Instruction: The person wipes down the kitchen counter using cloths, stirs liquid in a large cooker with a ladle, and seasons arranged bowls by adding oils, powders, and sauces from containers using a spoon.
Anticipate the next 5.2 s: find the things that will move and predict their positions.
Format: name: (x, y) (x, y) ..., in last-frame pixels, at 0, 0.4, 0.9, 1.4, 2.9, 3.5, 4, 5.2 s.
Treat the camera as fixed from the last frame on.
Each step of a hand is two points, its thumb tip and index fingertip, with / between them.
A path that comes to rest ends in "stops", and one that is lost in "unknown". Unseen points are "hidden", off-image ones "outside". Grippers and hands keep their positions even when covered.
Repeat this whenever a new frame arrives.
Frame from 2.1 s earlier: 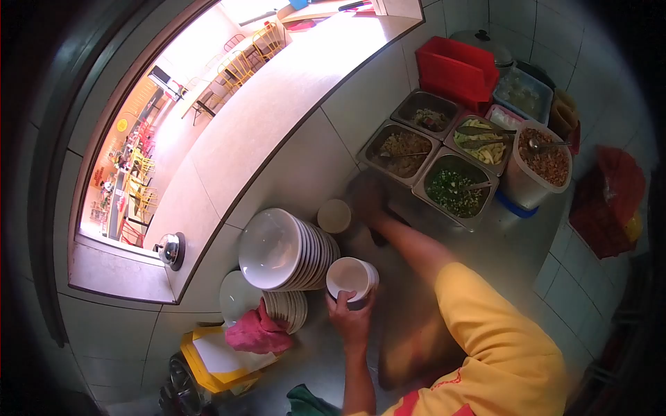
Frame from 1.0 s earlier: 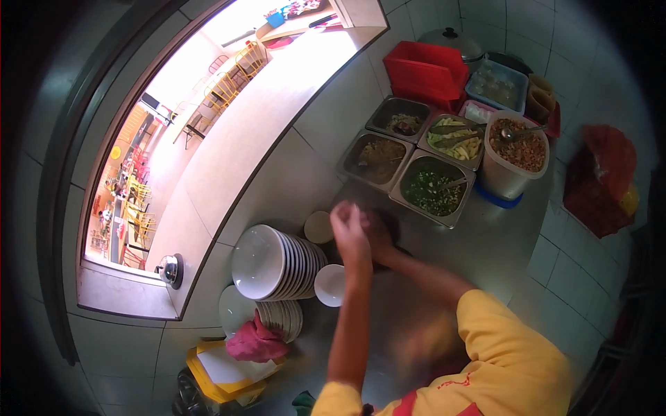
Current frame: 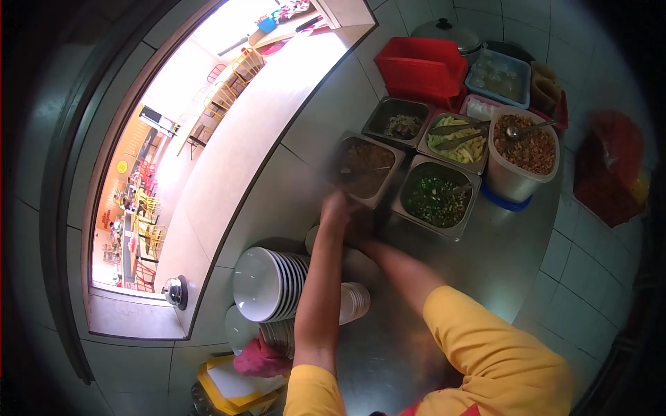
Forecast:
dark maroon cloth: (361, 220) (372, 226) (415, 268) (391, 250) (549, 312) (457, 290) (560, 280) (394, 291)
steel pan of chopped scallions: (436, 197) (436, 197) (436, 197) (436, 197) (389, 230) (410, 229) (439, 196) (439, 195)
left hand: (344, 186)/(345, 186) (346, 187)/(350, 184) (359, 179)/(362, 175) (352, 180)/(346, 183) (371, 265)/(365, 260) (392, 260)/(387, 255) (425, 214)/(423, 210) (362, 404)/(368, 407)
right hand: (336, 221)/(340, 203) (350, 220)/(366, 203) (393, 274)/(409, 251) (367, 260)/(370, 238) (557, 298)/(561, 299) (435, 287)/(432, 261) (573, 271)/(572, 264) (386, 309)/(371, 294)

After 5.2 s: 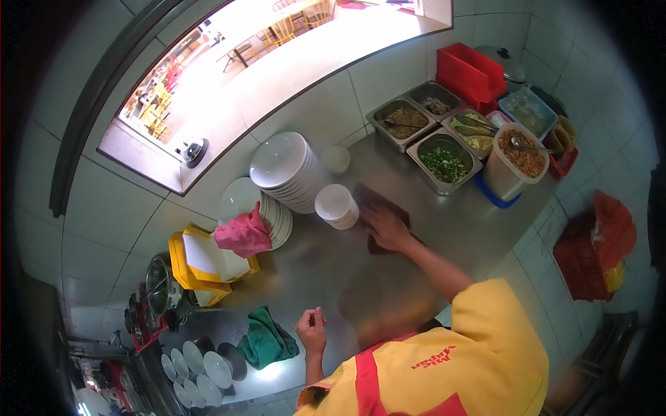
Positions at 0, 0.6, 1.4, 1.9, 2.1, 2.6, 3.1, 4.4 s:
dark maroon cloth: (382, 216) (460, 256) (448, 253) (536, 208) (540, 196) (547, 192) (527, 211) (539, 199)
stack of small white bowls: (336, 206) (336, 206) (361, 139) (366, 131) stops
pink plastic container: (498, 119) (498, 119) (498, 119) (498, 119) (498, 119) (498, 119) (498, 119) (535, 128)
left hand: (317, 309)/(320, 316) (327, 232)/(315, 224) (374, 146)/(354, 149) (369, 160)/(350, 165) (412, 190)/(408, 191) (544, 225)/(544, 223) (569, 191)/(570, 186) (541, 164)/(534, 151)
right hand: (370, 229)/(363, 210) (444, 264)/(454, 245) (460, 279)/(450, 261) (542, 218)/(538, 202) (539, 214)/(541, 198) (543, 205)/(546, 192) (533, 227)/(531, 217) (552, 213)/(545, 207)

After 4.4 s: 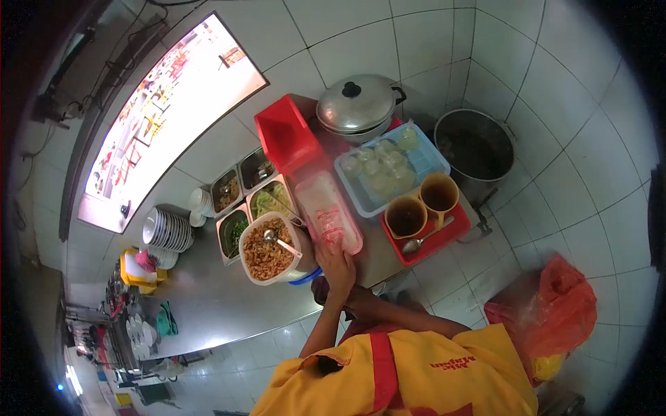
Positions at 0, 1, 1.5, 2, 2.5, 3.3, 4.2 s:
dark maroon cloth: (323, 292) (329, 292) (339, 283) (407, 273) (428, 249) (400, 264) (429, 248)
red tray with two yellow jugs and a spoon: (425, 218) (427, 220) (429, 223) (397, 210) (369, 186) (370, 196) (386, 200)
left hand: (347, 251)/(336, 235) (397, 238)/(390, 233) (399, 245)/(395, 231) (357, 233)/(357, 219) (336, 214)/(336, 200) (338, 221)/(339, 206) (348, 223)/(347, 210)
right hand: (343, 311)/(332, 302) (344, 315)/(332, 301) (345, 307)/(336, 287) (380, 269)/(382, 255) (407, 249)/(406, 236) (396, 250)/(389, 240) (428, 232)/(433, 222)

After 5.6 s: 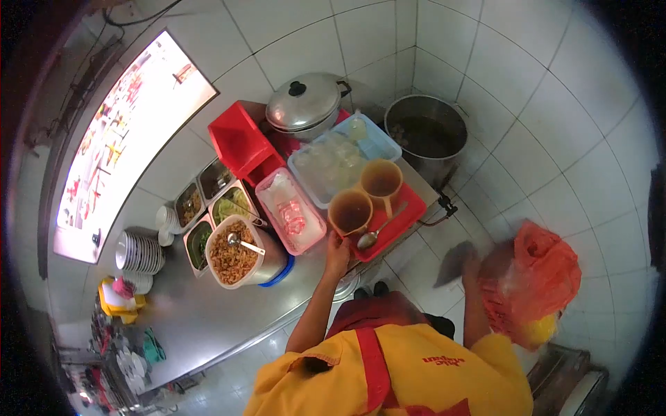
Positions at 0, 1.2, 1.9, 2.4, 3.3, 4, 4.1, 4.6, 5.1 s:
dark maroon cloth: (455, 264) (264, 349) (235, 412) outside (211, 413) (201, 402) (202, 399) (202, 393) (219, 384)
green cloth: (153, 346) (153, 346) (153, 346) (160, 353) (179, 332) (193, 348) (177, 364) (230, 327) (202, 340)
left hand: (348, 237)/(346, 227) (276, 367)/(276, 369) (236, 410)/(236, 411) outside (210, 412)/(213, 412) (202, 399)/(204, 398) (203, 398)/(205, 397) (207, 388)/(208, 385) (224, 379)/(222, 374)
right hand: (470, 249)/(471, 247) (253, 345)/(253, 338) (182, 385)/(180, 379) (159, 369)/(149, 361) (162, 337)/(159, 326) (173, 347)/(174, 339) (166, 370)/(160, 358) (204, 323)/(206, 315) (189, 352)/(181, 337)

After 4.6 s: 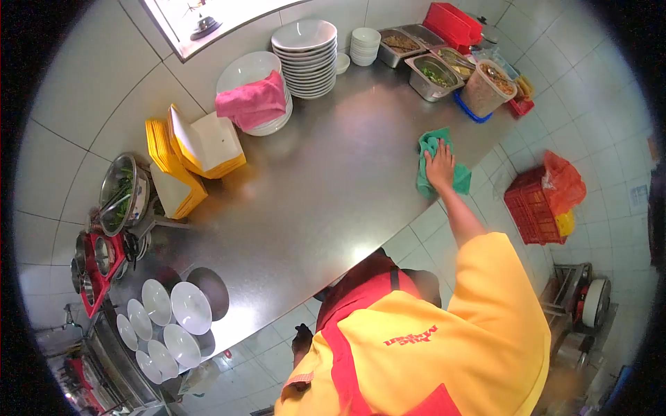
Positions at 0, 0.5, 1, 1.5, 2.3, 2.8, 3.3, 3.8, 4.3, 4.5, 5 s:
dark maroon cloth: (302, 335) (332, 307) (355, 297) (382, 213) (297, 206) (291, 215) (290, 213) (290, 215) (323, 194) (389, 164) (412, 148)
green cloth: (441, 164) (402, 186) (402, 142) (425, 155) (425, 144) (406, 142) (376, 113) (443, 140) (457, 163) stops
left hand: (315, 320)/(309, 317) (342, 295)/(333, 291) (360, 282)/(345, 274) (403, 220)/(405, 198) (285, 193)/(276, 181) (278, 207)/(266, 198) (282, 207)/(267, 198) (283, 207)/(267, 199) (331, 192)/(314, 169) (397, 162)/(393, 141) (422, 139)/(421, 125)
right hand: (420, 156)/(434, 139) (392, 205)/(381, 180) (386, 143)/(384, 122) (410, 154)/(412, 135) (409, 132)/(420, 118) (386, 142)/(389, 120) (359, 108)/(362, 91) (430, 131)/(439, 117) (453, 148)/(461, 141) (449, 147)/(458, 138) unknown

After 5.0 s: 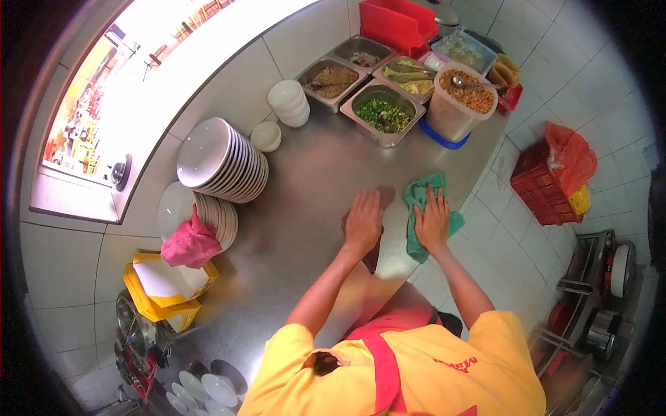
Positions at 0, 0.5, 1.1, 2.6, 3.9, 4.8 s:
dark maroon cloth: (369, 227) (366, 208) (356, 282) (357, 288) (295, 313) (389, 362)
green cloth: (431, 216) (430, 215) (428, 205) (427, 206) (414, 258) (470, 183)
left hand: (380, 211)/(377, 193) (379, 193)/(375, 176) (363, 251)/(362, 238) (374, 237)/(374, 226) (292, 313)/(281, 301) (394, 362)/(385, 364)

